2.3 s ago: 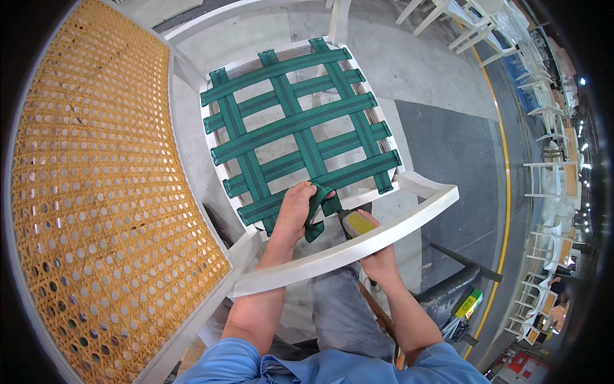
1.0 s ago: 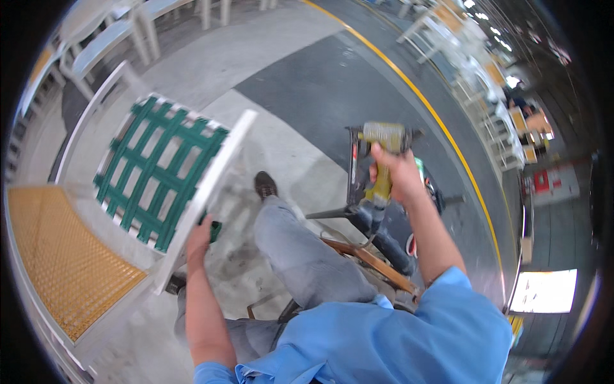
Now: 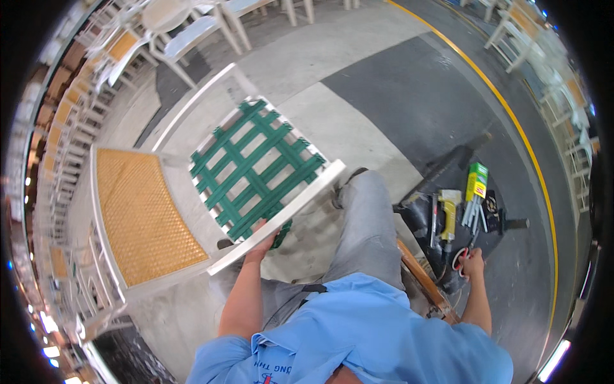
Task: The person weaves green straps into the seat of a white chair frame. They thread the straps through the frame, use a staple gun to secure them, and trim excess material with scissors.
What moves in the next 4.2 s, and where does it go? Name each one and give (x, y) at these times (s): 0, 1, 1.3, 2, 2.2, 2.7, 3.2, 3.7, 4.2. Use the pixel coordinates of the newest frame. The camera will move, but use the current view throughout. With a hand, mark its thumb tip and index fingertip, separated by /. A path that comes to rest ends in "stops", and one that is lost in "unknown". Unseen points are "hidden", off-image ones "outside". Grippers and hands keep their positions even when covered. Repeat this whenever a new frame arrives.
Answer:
white chair with cane back: (245, 178) (245, 178) (245, 178) (245, 178) (245, 178) (245, 178) (232, 185) (225, 188) (232, 182)
red and white handled scissors: (466, 255) (319, 229) (312, 214) (312, 209) (326, 228) (462, 253) hidden hidden hidden
long green webbing strap: (279, 233) (268, 241) (273, 239) (281, 232) (267, 246) (297, 254) (280, 252) (268, 224) (263, 210)
left hand: (280, 225)/(272, 218) (253, 227)/(257, 221) (257, 227)/(262, 222) (264, 222)/(265, 215) (250, 237)/(249, 229) (294, 252)/(298, 248) (272, 246)/(276, 240) (259, 219)/(261, 211) (253, 204)/(252, 198)
right hand: (460, 256)/(472, 249) (327, 236)/(319, 218) (312, 211)/(303, 202) (305, 205)/(295, 196) (326, 231)/(317, 222) (461, 255)/(472, 242) (282, 237)/(270, 220) (282, 247)/(277, 233) (249, 187)/(255, 186)

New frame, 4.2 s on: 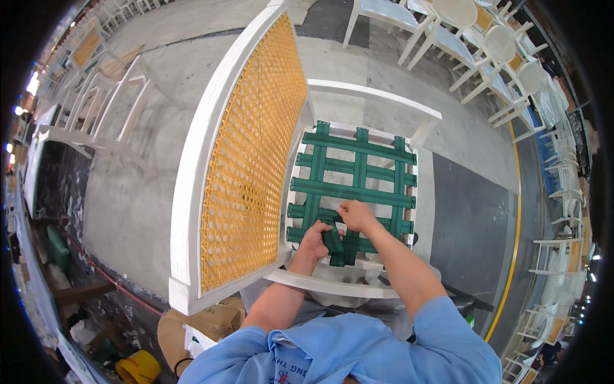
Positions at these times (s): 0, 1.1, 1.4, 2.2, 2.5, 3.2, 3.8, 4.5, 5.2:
long green webbing strap: (332, 235) (329, 196) (324, 213) (332, 193) (329, 187) (328, 189) (332, 188) (328, 200) (314, 195)
left hand: (331, 225)/(332, 216) (337, 241)/(338, 241) (326, 184)/(330, 179) (330, 169)/(328, 167) (332, 141)/(332, 142) (328, 143)/(326, 141) (333, 138)/(330, 132) (341, 150)/(338, 134) (335, 143)/(333, 128)
right hand: (340, 206)/(342, 208) (337, 182)/(335, 186) (333, 179)/(332, 187) (341, 150)/(340, 150) (338, 142)/(336, 142) (338, 145)/(338, 140) (340, 134)/(340, 133) (360, 139)/(359, 138) (421, 344)/(421, 347)

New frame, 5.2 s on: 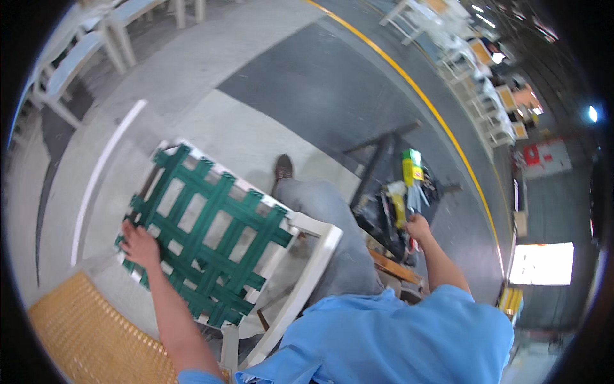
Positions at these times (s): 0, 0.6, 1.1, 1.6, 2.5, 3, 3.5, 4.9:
yellow pneumatic staple gun: (395, 202) (407, 175) (150, 203) (134, 211) (129, 215) (128, 218) (128, 224) (421, 190)
left hand: (139, 228)/(125, 220) (140, 224)/(124, 217) (141, 226)/(126, 217) (141, 225)/(127, 215) (169, 249)/(152, 242) (160, 244)/(153, 238) (160, 246)/(153, 238) (188, 273)/(186, 261)
right hand: (397, 224)/(401, 223) (399, 180)/(402, 163) (135, 204)/(144, 199) (115, 215)/(124, 212) (111, 218)/(119, 217) (112, 222)/(120, 220) (113, 227)/(120, 225) (405, 179)/(401, 173)

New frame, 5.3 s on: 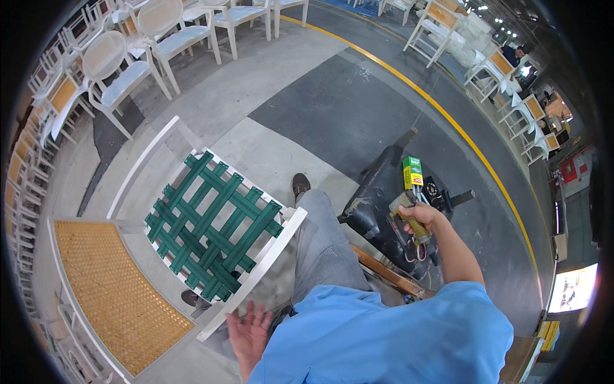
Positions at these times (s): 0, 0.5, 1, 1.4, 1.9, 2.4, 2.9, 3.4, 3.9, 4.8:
yellow pneumatic staple gun: (409, 215) (397, 212) (401, 229) stops
long green webbing strap: (197, 245) (197, 245) (197, 245) (199, 242) (204, 243) (215, 242) (225, 246) (214, 242) (207, 241) (219, 248)
left hand: (232, 311)/(244, 301) (217, 294)/(222, 292) (219, 288)/(221, 281) (228, 275)/(226, 281) (239, 277)/(243, 279) (269, 281)/(274, 287) (283, 291)/(280, 294) (243, 272)/(257, 269) (239, 271)/(251, 268) (245, 279)/(251, 271)
right hand: (398, 209)/(399, 212) (389, 205)/(392, 209) (405, 215)/(412, 211) (357, 236)/(356, 230) (279, 229)/(269, 236) (276, 266)/(273, 263) (258, 283)/(265, 279) (263, 281)/(269, 280) (258, 268)/(255, 272) (241, 241)/(235, 244)

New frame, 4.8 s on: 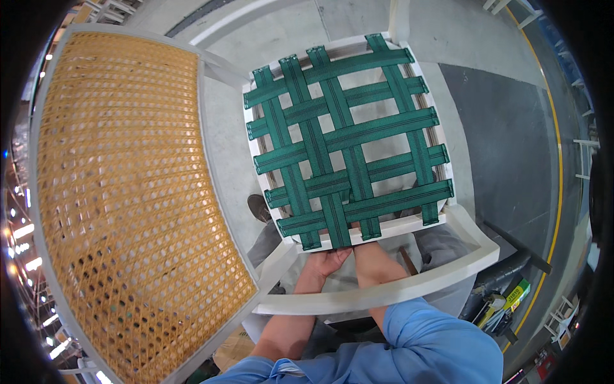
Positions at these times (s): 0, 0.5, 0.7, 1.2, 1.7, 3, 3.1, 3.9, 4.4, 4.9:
yellow pneumatic staple gun: (490, 307) (490, 307) (490, 307) (490, 307) (490, 307) (462, 313) (435, 289) (377, 253) (367, 261) (396, 274)
long green webbing strap: (323, 168) (322, 176) (318, 182) (321, 166) (325, 157) (335, 161) (324, 161) (330, 158) (330, 159) (338, 167)
left hand: (330, 229)/(344, 226) (311, 204)/(329, 195) (314, 201)/(329, 192) (317, 205)/(330, 199) (331, 196)/(342, 193) (344, 198)/(347, 199) (342, 198)/(345, 198) (342, 200)/(350, 195) (339, 200)/(352, 197) (359, 242)/(365, 239)
right hand: (356, 180)/(346, 179) (362, 181)/(352, 180) (365, 185)/(354, 184) (367, 190)/(355, 187) (409, 200)/(398, 194) (448, 318)/(467, 295) (421, 306)/(438, 279) (368, 273)/(379, 244) (359, 279)/(368, 250) (378, 287)/(396, 262)

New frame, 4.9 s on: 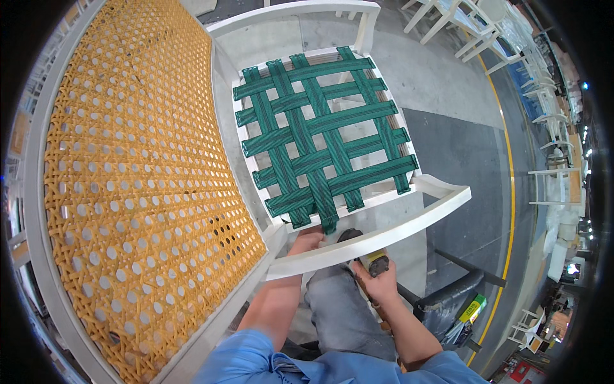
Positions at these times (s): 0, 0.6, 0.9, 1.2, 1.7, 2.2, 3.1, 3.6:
yellow pneumatic staple gun: (366, 255) (355, 241) (349, 229) (347, 229) (338, 232) (475, 280) (472, 316) (472, 316)
red and white handled scissors: (433, 354) (433, 354) (433, 354) (433, 354) (433, 354) (433, 354) (434, 340) (446, 351)
long green webbing strap: (311, 158) (306, 164) (306, 164) (305, 162) (305, 162) (306, 231) (325, 230) (308, 249)
left hand: (326, 232)/(331, 230) (307, 205)/(313, 211) (306, 198)/(314, 202) (307, 197)/(313, 202) (305, 196)/(311, 201) (310, 205)/(311, 208) (317, 202)/(320, 205) (304, 222)/(305, 219)
right hand: (352, 266)/(365, 244) (343, 257)/(354, 229) (340, 250)/(352, 219) (337, 249)/(349, 218) (331, 251)/(340, 221) (465, 278)/(465, 269) (436, 338)/(442, 335) (440, 354)/(451, 342)

